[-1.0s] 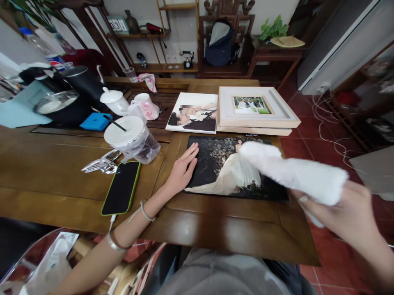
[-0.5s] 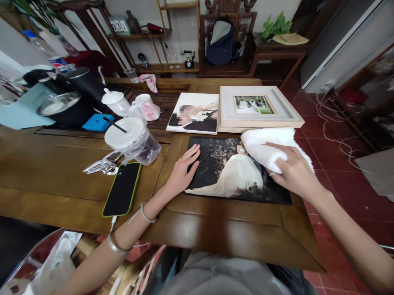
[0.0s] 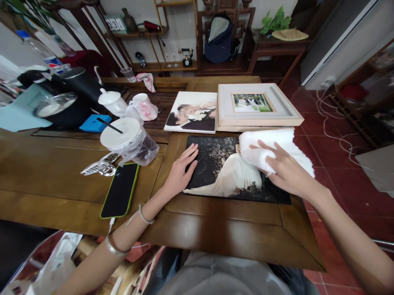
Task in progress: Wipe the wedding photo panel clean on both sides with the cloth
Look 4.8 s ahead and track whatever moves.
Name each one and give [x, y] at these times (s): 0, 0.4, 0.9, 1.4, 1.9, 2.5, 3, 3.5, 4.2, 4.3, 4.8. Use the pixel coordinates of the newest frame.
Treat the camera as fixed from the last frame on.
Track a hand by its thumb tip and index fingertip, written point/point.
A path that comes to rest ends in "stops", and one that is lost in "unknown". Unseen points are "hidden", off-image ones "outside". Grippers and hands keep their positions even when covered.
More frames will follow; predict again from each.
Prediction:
white cloth: [274, 151] [282, 206] [273, 174] [266, 147] [271, 193] [260, 168] [258, 160] [261, 206] [254, 153] [252, 160] [255, 195]
right hand: [271, 172]/[266, 173] [297, 247]/[289, 248] unknown

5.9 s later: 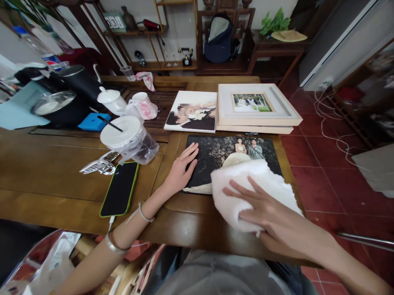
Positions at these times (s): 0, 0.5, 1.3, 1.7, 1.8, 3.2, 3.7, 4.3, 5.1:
white cloth: [249, 193] [243, 163] [242, 200] [236, 166] [233, 153] [233, 145] [233, 172] [246, 168] [223, 183]
right hand: [264, 226]/[241, 222] [245, 178]/[234, 176] [266, 235]/[240, 236] [235, 180]/[231, 178] [227, 165]/[223, 161] [226, 157]/[221, 155] [233, 202]/[214, 198] [247, 185]/[240, 182] [232, 210]/[225, 211]

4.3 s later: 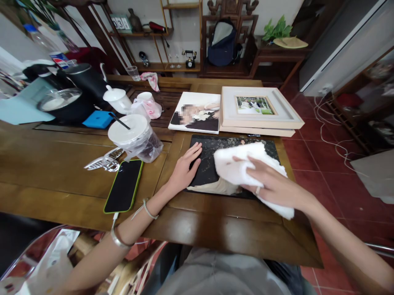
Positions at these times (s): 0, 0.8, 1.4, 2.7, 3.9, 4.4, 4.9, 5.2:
white cloth: [249, 168] [228, 182] [217, 137] [346, 157] [279, 174] [277, 149] [287, 200] [275, 196]
right hand: [250, 185]/[243, 182] [237, 209]/[230, 209] [224, 151]/[209, 147] [325, 170]/[351, 143] [283, 201]/[274, 192] [274, 167]/[262, 158] [305, 232]/[271, 215] [302, 226]/[270, 213]

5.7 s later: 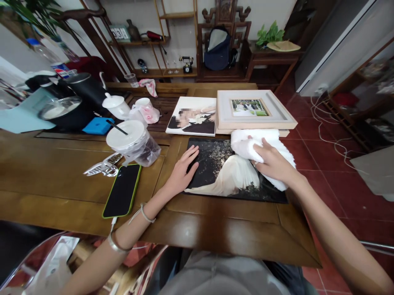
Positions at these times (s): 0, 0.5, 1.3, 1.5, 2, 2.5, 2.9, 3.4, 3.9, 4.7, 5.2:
white cloth: [260, 149] [266, 197] [256, 150] [256, 164] [250, 182] [248, 149] [250, 169] [246, 169] [242, 148] [241, 171] [238, 147]
right hand: [256, 161]/[254, 160] [274, 228]/[255, 224] [253, 166]/[242, 160] [258, 185]/[244, 182] [269, 210]/[252, 208] [249, 160]/[244, 161] [260, 195]/[246, 193] [257, 186]/[241, 178] [243, 164]/[233, 161] [241, 180]/[238, 177] [235, 155]/[233, 151]

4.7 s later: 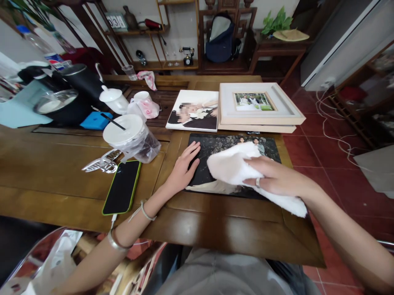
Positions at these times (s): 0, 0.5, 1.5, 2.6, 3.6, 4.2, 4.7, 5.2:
white cloth: [245, 169] [243, 143] [238, 160] [233, 172] [232, 176] [236, 150] [227, 151] [235, 197]
right hand: [245, 179]/[241, 176] [239, 152]/[237, 148] [237, 167]/[231, 162] [239, 188]/[226, 174] [242, 197]/[232, 194] [232, 149]/[226, 144] [224, 165]/[218, 163] [245, 221]/[231, 219]

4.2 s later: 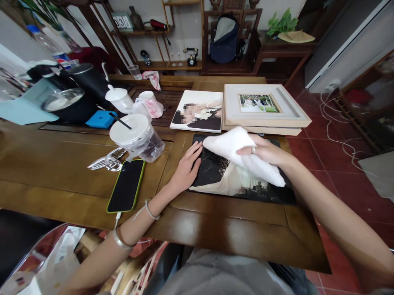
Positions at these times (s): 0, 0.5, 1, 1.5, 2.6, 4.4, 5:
white cloth: [240, 152] [231, 153] [239, 199] [233, 148] [276, 188] [276, 174] [273, 159]
left hand: [201, 158]/[207, 146] [199, 157]/[205, 146] [200, 157]/[207, 147] [197, 155]/[202, 144] [207, 164]/[208, 148] [208, 165]/[208, 147] [204, 160]/[208, 146]
right hand: [237, 151]/[231, 145] [228, 166]/[222, 164] [249, 223]/[235, 221] [226, 149]/[223, 146] [280, 210]/[280, 202] [289, 194]/[274, 187] [275, 183]/[264, 181]

